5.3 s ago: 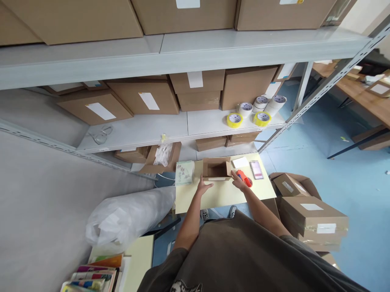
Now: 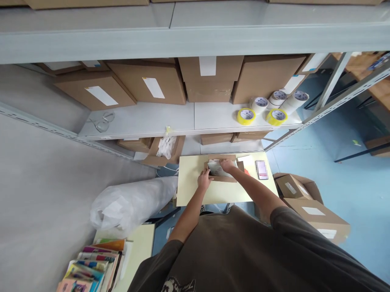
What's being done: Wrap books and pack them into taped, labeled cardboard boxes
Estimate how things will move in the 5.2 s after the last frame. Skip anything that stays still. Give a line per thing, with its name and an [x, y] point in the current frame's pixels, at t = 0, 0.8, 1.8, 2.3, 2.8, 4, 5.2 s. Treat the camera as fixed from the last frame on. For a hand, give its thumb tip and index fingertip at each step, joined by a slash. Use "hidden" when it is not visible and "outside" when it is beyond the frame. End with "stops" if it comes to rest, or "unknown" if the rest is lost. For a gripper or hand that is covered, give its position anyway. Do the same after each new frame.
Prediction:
orange and blue tape dispenser: [246, 173] [246, 173] [246, 173] [246, 173] [246, 173] [246, 173] [223, 169]
left hand: [212, 179]/[211, 172] [211, 180]/[210, 180] [216, 180]/[214, 167] [217, 188]/[214, 172] [209, 173]/[208, 168] [208, 166]/[201, 164] [209, 166]/[204, 164]
right hand: [221, 165]/[219, 163] [221, 170]/[219, 166] [225, 172]/[221, 163] unknown

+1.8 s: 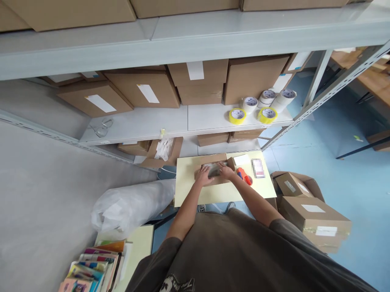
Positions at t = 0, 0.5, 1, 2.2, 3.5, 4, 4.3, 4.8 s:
orange and blue tape dispenser: [244, 176] [244, 176] [244, 176] [244, 176] [217, 169] [217, 173] [218, 174] [217, 168]
left hand: [211, 180]/[210, 167] [213, 188]/[210, 172] [205, 173]/[204, 168] [204, 167]/[198, 165] [206, 167]/[201, 165] [208, 168]/[210, 169] [212, 169]/[212, 170] [209, 162]/[210, 165]

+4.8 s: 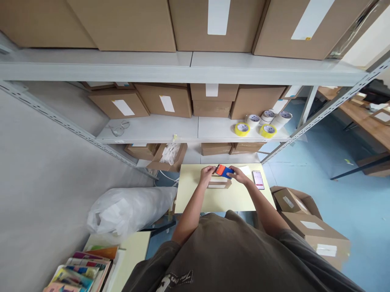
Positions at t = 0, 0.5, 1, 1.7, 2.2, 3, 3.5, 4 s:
left hand: [216, 166]/[216, 170] [216, 167]/[216, 169] [214, 166]/[215, 170] [205, 165]/[208, 167] [192, 166]/[193, 168] [194, 173]/[194, 176] [205, 175]/[206, 180] [208, 174]/[207, 175]

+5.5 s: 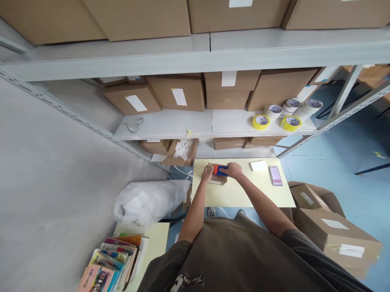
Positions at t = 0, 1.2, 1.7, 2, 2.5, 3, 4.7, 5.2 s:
small cardboard box: [217, 175] [234, 174] [223, 177] [235, 178] [246, 178] [231, 174] [226, 172] [228, 172]
orange and blue tape dispenser: [220, 170] [255, 176] [221, 176] [233, 176] [282, 185] [248, 174] [252, 177] [253, 179]
left hand: [211, 166]/[211, 167] [224, 167]/[226, 168] [212, 173]/[210, 170] [223, 173]/[221, 170] [234, 172]/[231, 170] [218, 168]/[213, 167] [219, 167]/[219, 167] [222, 165]/[223, 166]
right hand: [220, 169]/[228, 171] [256, 175]/[264, 179] [220, 175]/[226, 174] [233, 177]/[239, 176] [284, 183]/[292, 187] [249, 172]/[257, 177] [249, 180]/[248, 178] [238, 171]/[237, 169]

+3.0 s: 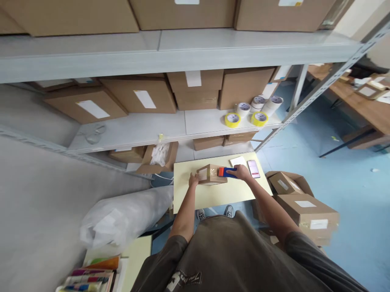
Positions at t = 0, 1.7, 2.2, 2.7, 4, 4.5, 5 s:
orange and blue tape dispenser: [227, 172] [233, 174] stops
left hand: [198, 170]/[194, 170] [198, 169]/[199, 169] [200, 168]/[202, 168] [208, 182]/[202, 177] [231, 160]/[228, 158] [231, 160]/[230, 162] [232, 158]/[232, 159]
right hand: [227, 171]/[234, 174] [228, 178]/[228, 176] [217, 171]/[215, 169] [216, 184]/[218, 177] [239, 168]/[237, 162] stops

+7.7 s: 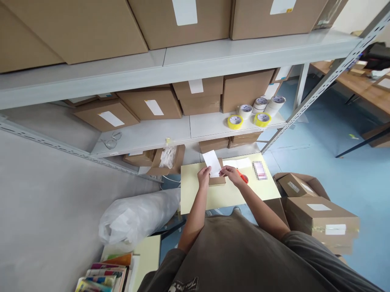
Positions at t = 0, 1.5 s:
single white label: [212, 163] [225, 169]
left hand: [211, 165]/[211, 168] [225, 166]/[220, 164]
right hand: [221, 169]/[221, 171] [230, 166]/[229, 169]

